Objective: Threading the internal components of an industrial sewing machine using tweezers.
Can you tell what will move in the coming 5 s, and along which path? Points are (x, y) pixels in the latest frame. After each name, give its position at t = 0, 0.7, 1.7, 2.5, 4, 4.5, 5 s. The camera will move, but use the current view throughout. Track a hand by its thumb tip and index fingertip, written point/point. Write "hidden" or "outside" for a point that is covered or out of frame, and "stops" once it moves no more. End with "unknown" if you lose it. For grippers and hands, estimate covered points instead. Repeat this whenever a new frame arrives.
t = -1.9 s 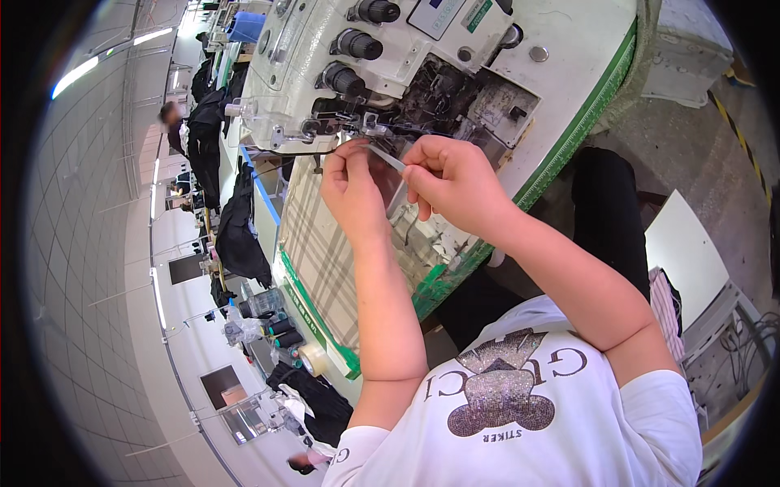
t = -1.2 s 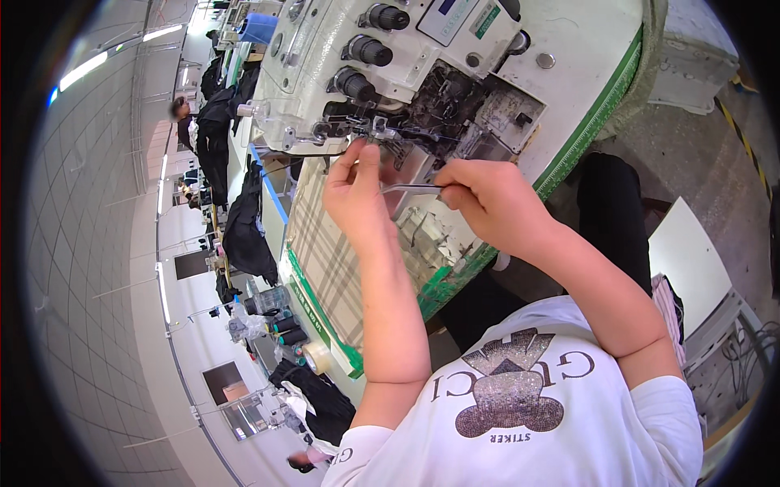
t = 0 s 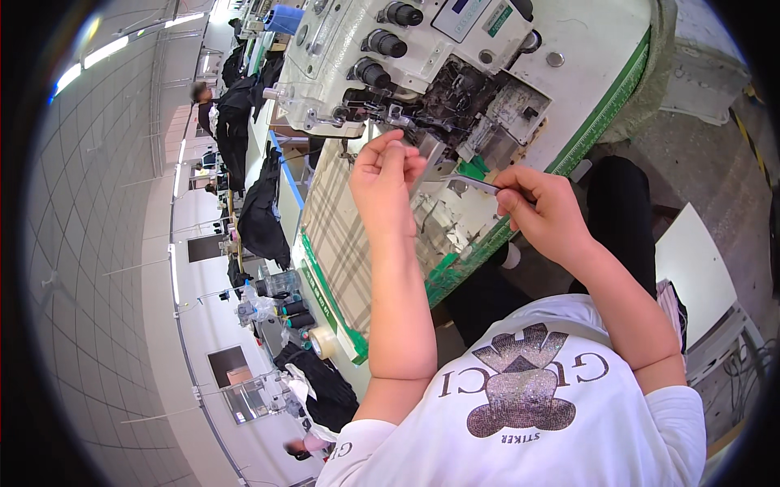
metal tweezers: (478, 184) (471, 165) (500, 162) (622, 190) (541, 255) (545, 248) (534, 219)
black thread snips: hidden (378, 254) (378, 254) (378, 254) (512, 286) (533, 253) (502, 234)
thin sewing thread: (405, 140) (401, 137) (465, 194) (548, 196) (467, 188) (486, 191) (490, 199)
left hand: (394, 140)/(396, 133) (395, 150)/(396, 134) (459, 221)/(459, 201) (478, 202)/(474, 200) (462, 190)/(458, 188) (478, 196)/(473, 194) (483, 201)/(476, 198)
right hand: (498, 197)/(496, 190) (492, 182)/(492, 176) (478, 179)/(469, 181) (607, 188)/(601, 193) (542, 275)/(532, 272) (541, 235)/(524, 256) (512, 225)/(498, 249)

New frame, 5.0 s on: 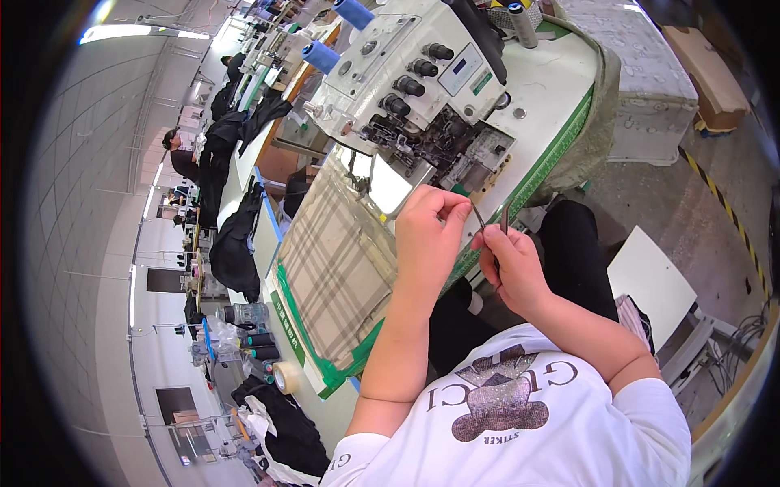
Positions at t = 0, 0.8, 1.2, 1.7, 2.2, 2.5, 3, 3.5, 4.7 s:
metal tweezers: (505, 222) (512, 184) (535, 179) (653, 213) (500, 207) (525, 199) (541, 104) (449, 171) (434, 183)
black thread snips: (483, 224) (488, 185) (520, 167) (639, 209) (473, 211) (499, 195) (534, 105) stops
thin sewing thread: (472, 205) (470, 199) (478, 199) (468, 198) (460, 195) (458, 193) (436, 176) (419, 172) (419, 171)
left hand: (466, 206)/(461, 204) (470, 203)/(466, 200) (460, 207)/(455, 201) (462, 202)/(459, 198) (454, 194)/(448, 194) (454, 192)/(448, 193) (420, 183)/(425, 180) (406, 175)/(416, 171) (411, 178)/(407, 169)
right hand: (488, 226)/(477, 248) (476, 193)/(479, 199) (504, 182)/(507, 193) (629, 209)/(627, 217) (477, 218)/(469, 236) (502, 193)/(490, 211) (543, 110)/(550, 106) (467, 177)/(466, 168) (451, 183)/(454, 182)

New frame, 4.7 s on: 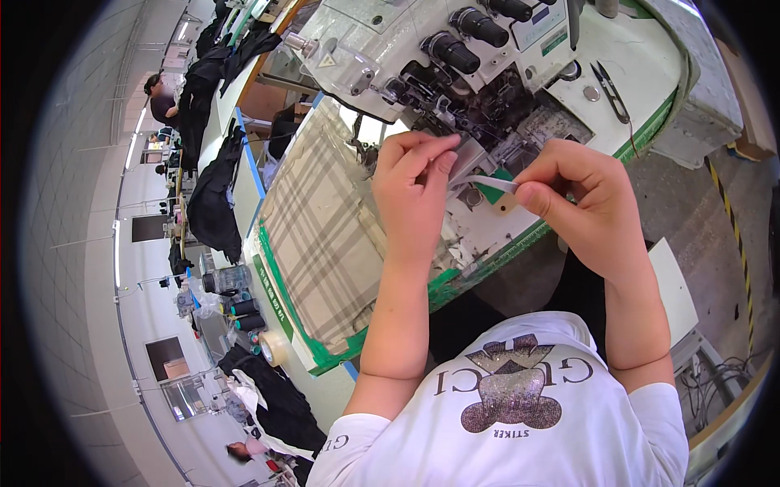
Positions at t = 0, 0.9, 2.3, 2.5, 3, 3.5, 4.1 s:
metal tweezers: (494, 183) (466, 126) (452, 118) stops
thin sewing thread: (458, 146) (434, 117) hidden hidden hidden hidden hidden
left hand: (445, 153)/(443, 141) (423, 124)/(431, 120) (442, 127)/(443, 113) (443, 129)/(443, 114) (445, 133)/(446, 128) (443, 129)/(447, 114) (443, 127)/(448, 114)
right hand: (520, 191)/(524, 188) (503, 145)/(498, 141) (485, 129)/(478, 131) (477, 128)/(474, 130) (476, 125)/(475, 130) (473, 123)/(473, 127) (470, 121)/(472, 128)

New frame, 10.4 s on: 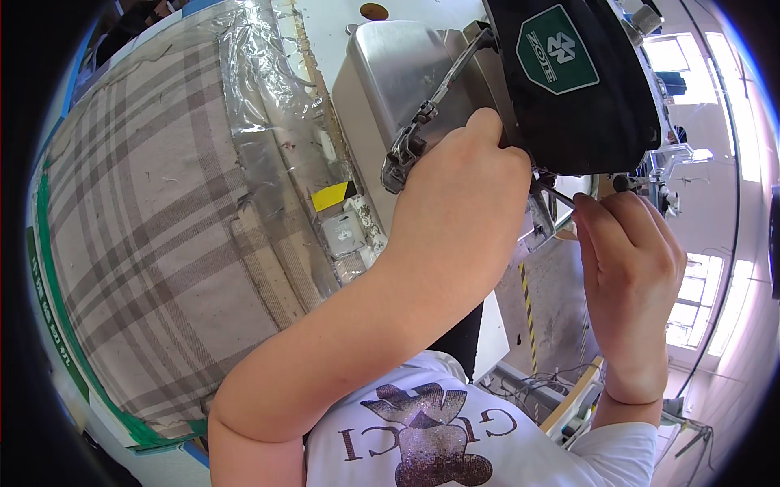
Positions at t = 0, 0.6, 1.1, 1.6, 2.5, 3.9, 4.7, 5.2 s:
metal tweezers: (562, 197) (562, 194) (561, 192) (561, 189) (517, 201) (502, 236) (523, 241) (538, 302)
thin sewing thread: hidden hidden hidden hidden (487, 138) (372, 170) (499, 236) (511, 301)
right hand: (590, 234)/(589, 210) (590, 233)/(589, 207) (587, 228)/(589, 207) (581, 228)/(588, 225) (530, 228)/(529, 211) (500, 254)/(503, 242) (510, 242)/(511, 235) (521, 303)/(515, 301)

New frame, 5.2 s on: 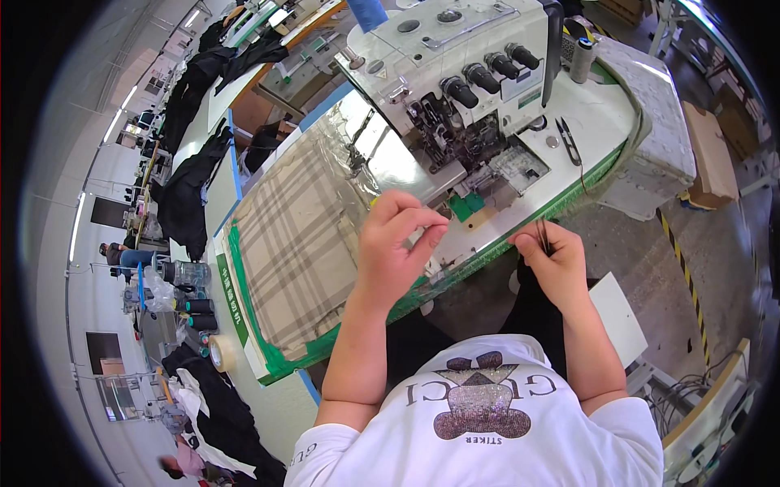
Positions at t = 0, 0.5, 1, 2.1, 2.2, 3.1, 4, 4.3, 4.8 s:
metal tweezers: (544, 239) (501, 225) (475, 230) (467, 235) (466, 235) (449, 138) stops
thin sewing thread: (469, 229) (427, 229) (423, 227) (419, 231) (418, 231) (420, 127) (421, 127) (422, 128) (426, 131)
left hand: (439, 227)/(437, 221) (415, 226)/(414, 225) (409, 219)/(411, 220) (407, 219)/(407, 220) (407, 219)/(408, 220) (396, 134)/(397, 116) (401, 142)/(402, 125) (403, 142)/(406, 127) (410, 144)/(412, 130)
right hand: (514, 240)/(514, 241) (511, 236)/(507, 221) (493, 238)/(495, 228) (487, 238)/(481, 227) (488, 237)/(481, 226) (466, 149)/(464, 141) (463, 146)/(460, 135) (461, 148)/(460, 137) (459, 151)/(457, 141)

